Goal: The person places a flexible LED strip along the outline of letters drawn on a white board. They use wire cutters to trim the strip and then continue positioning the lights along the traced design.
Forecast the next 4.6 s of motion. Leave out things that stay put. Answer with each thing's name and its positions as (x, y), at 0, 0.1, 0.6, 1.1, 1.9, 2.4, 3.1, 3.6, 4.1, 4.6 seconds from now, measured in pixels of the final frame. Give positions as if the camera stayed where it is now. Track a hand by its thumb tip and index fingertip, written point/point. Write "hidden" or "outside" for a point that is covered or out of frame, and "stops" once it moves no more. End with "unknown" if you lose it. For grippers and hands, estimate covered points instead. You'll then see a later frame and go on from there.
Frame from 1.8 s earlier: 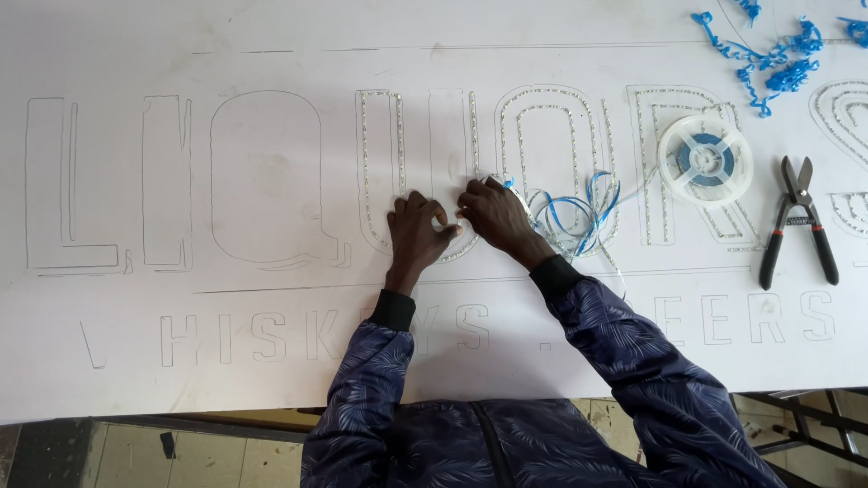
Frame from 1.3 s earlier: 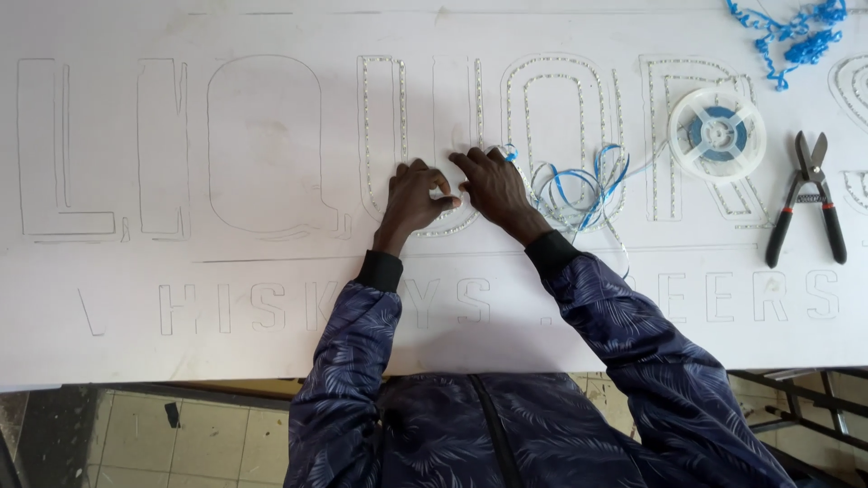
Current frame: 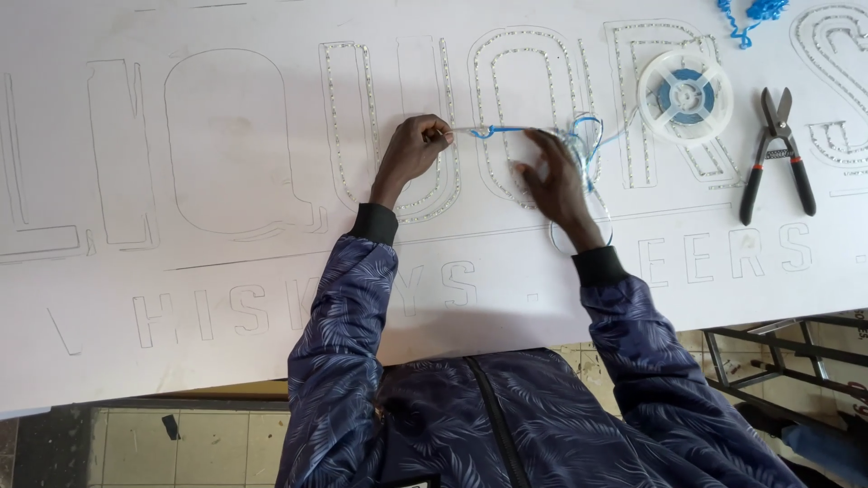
flexible LED strip with blue backing: (522, 130) (520, 121) (503, 121) (543, 155) (539, 156) (536, 129) (521, 164) (535, 191) (532, 167) (535, 147)
left hand: (449, 137)/(453, 134) (449, 135)/(452, 134) (452, 134)/(454, 133) (449, 134)/(453, 129) (459, 148)/(458, 141) (455, 137)/(457, 137) (443, 129)/(447, 123) (440, 128)/(441, 125) (443, 119)/(442, 120) (443, 119)/(439, 121)
right hand: (515, 164)/(526, 128) (536, 157)/(546, 120) (521, 143)/(520, 136) (464, 132)/(467, 124) (478, 114)/(473, 123) (599, 124)/(604, 124) (504, 204)/(533, 153) (584, 221)/(567, 203) (618, 136)/(594, 130) (555, 168)/(567, 148)

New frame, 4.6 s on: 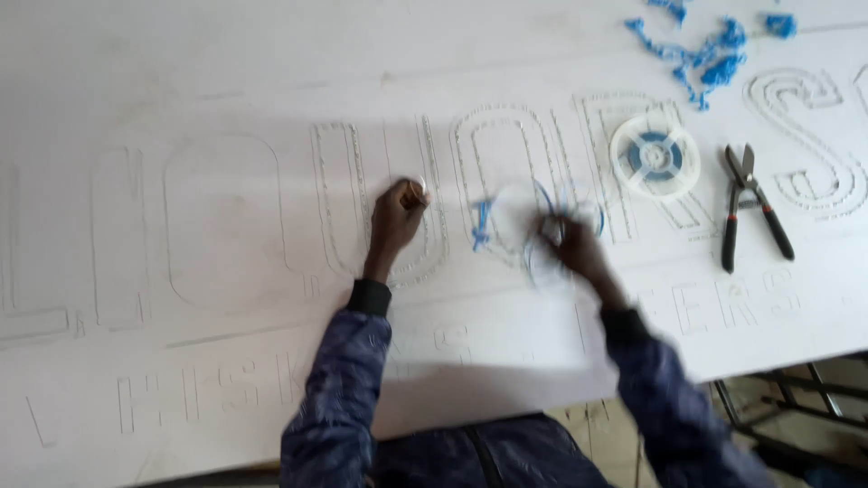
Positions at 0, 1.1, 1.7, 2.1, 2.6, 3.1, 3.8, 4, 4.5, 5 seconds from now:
flexible LED strip with blue backing: (515, 217) (485, 152) (482, 147) (497, 132) (468, 143) (454, 161) (452, 156) (465, 153) (427, 193) (417, 186)
left hand: (427, 196)/(423, 197) (420, 178)/(422, 174) (420, 176)/(420, 172) (428, 173)/(428, 170) (414, 222)/(402, 206) (429, 236)/(411, 223) (427, 239)/(407, 220) (425, 251)/(410, 226) (425, 250)/(407, 230) (421, 250)/(420, 245)
right hand: (536, 236)/(546, 216) (433, 264)/(419, 241) (460, 265)/(456, 235) (570, 261)/(580, 238) (566, 270)/(573, 242) (539, 265)/(531, 242) (434, 205)/(427, 212) (430, 211)/(406, 193) (422, 182)/(427, 186) (413, 177)/(421, 171)

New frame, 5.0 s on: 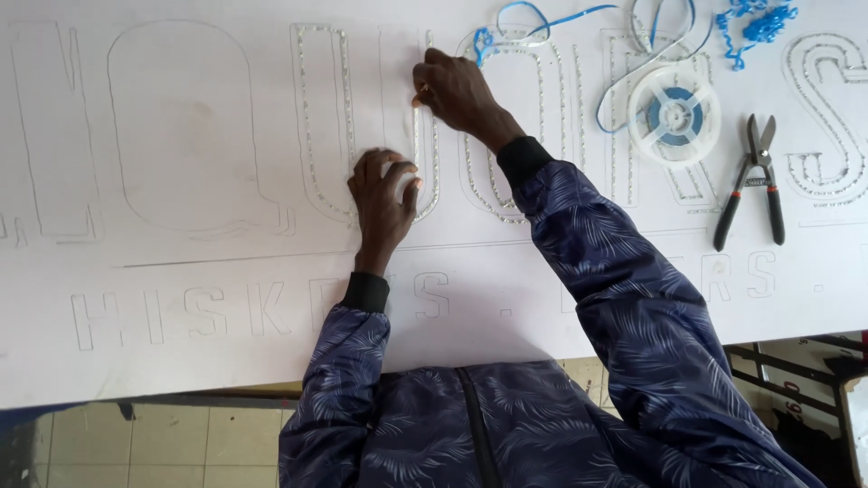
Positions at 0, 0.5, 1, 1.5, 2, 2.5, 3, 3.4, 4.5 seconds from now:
flexible LED strip with blue backing: (418, 106) (411, 105) (413, 106) (413, 103) (444, 67) (455, 64) (447, 12) outside outside
left hand: (415, 180)/(415, 174) (412, 181)/(416, 177) (412, 182)/(415, 179) (409, 184)/(415, 181) (400, 183)/(410, 173) (425, 96)/(416, 74) (427, 35)/(426, 1) (418, 28)/(420, 0) (416, 33)/(414, 2)
right hand: (414, 95)/(423, 89) (409, 95)/(425, 89) (414, 94)/(426, 91) (413, 106)/(411, 68) (430, 211)/(414, 191) (420, 135)/(420, 114) (420, 131)/(419, 109) (419, 130)/(419, 110) (388, 111)/(407, 73)

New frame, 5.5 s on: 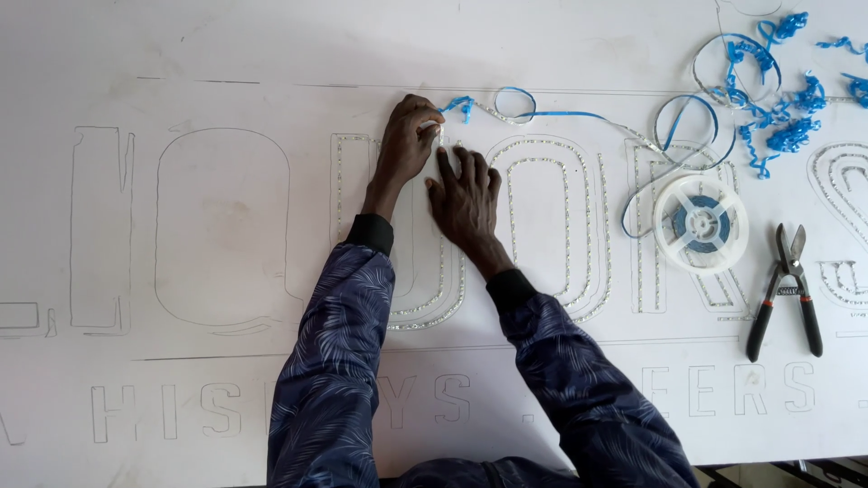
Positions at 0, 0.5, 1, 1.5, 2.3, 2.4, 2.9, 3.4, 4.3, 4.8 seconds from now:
flexible LED strip with blue backing: (481, 108) (486, 111) (475, 113) (475, 113) (475, 114) (479, 122) (478, 119) (476, 117) (477, 121) (468, 129)
left hand: (436, 127)/(444, 122) (436, 127)/(440, 126) (430, 136)/(429, 138) (433, 130)/(435, 135) (422, 141)/(431, 143) (411, 139)/(425, 141) (417, 138)/(427, 137) (415, 139)/(423, 141) (436, 132)/(427, 110) (430, 131)/(425, 100)
right hand: (427, 177)/(439, 149) (433, 168)/(442, 142) (441, 150)/(445, 136) (439, 145)/(449, 139) (459, 157)/(442, 149) (462, 165)/(441, 146) (460, 167)/(440, 139) (461, 164)/(439, 141) (457, 166)/(435, 144) (451, 167)/(431, 142)

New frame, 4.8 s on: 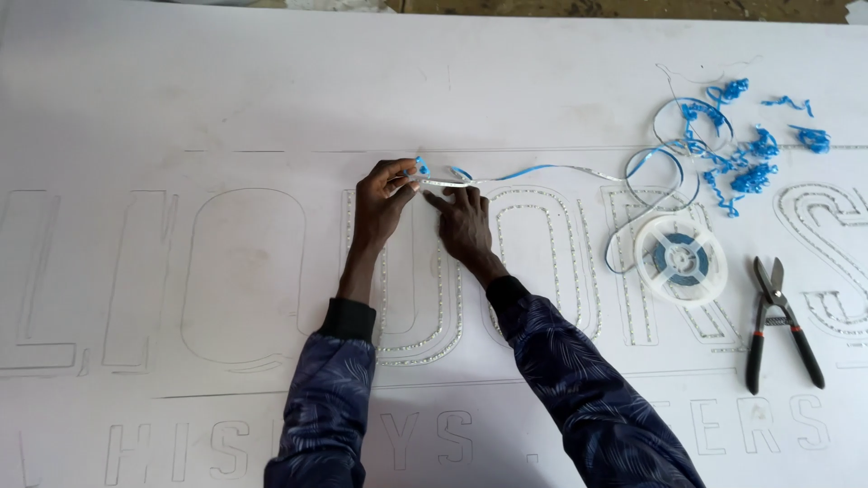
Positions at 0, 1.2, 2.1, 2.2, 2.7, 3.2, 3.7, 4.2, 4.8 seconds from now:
flexible LED strip with blue backing: (454, 183) (462, 210) (443, 256) (442, 256) (446, 260) (454, 263) (452, 263) (454, 270) (436, 287)
left hand: (421, 184)/(416, 160) (402, 198)/(411, 178) (410, 198)/(413, 195) (408, 194)/(411, 190) (418, 203)/(422, 198) (424, 206)/(428, 195) (436, 209)/(430, 197) (428, 237)/(424, 222) (409, 279)/(403, 283)
right hand: (443, 217)/(425, 196) (451, 218)/(440, 218) (431, 192)/(429, 190) (426, 192)/(426, 186) (431, 187)/(426, 186) (447, 192)/(434, 191) (444, 206)/(426, 186) (445, 207)/(425, 197) (440, 221)/(422, 199)

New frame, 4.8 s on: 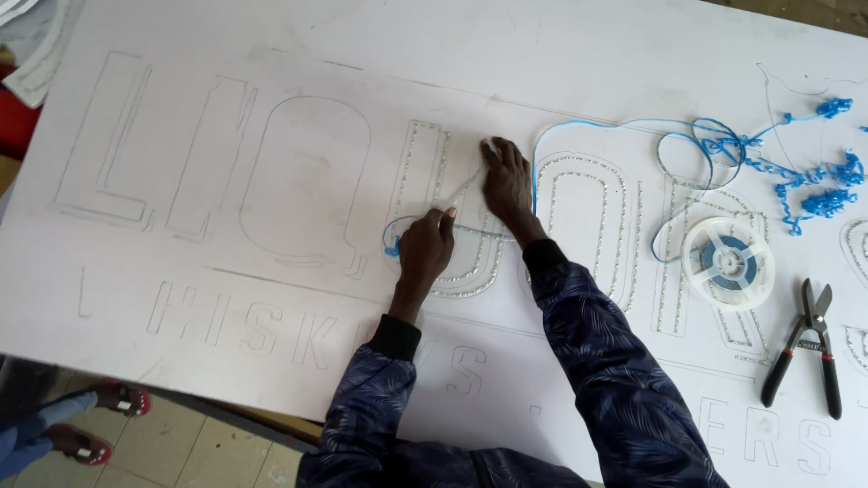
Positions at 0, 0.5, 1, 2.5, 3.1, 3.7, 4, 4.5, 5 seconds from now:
flexible LED strip with blue backing: (475, 230) (477, 238) (485, 275) (472, 294) (458, 284) (446, 299) (443, 301) (499, 297) (504, 324)
left hand: (453, 212)/(444, 219) (457, 229)/(463, 241) (459, 268)/(472, 275) (451, 294)/(462, 302) (445, 299)/(448, 278) (414, 304)/(418, 297) (428, 294)/(427, 287) (451, 297)/(448, 281) (452, 336)/(455, 330)
right hand: (492, 169)/(481, 142) (493, 164)/(480, 141) (482, 159)/(478, 140) (463, 185)/(483, 160) (448, 241)/(467, 203) (454, 272)/(462, 242) (453, 300)/(455, 280) (451, 322)/(453, 292) (465, 352)/(457, 347)

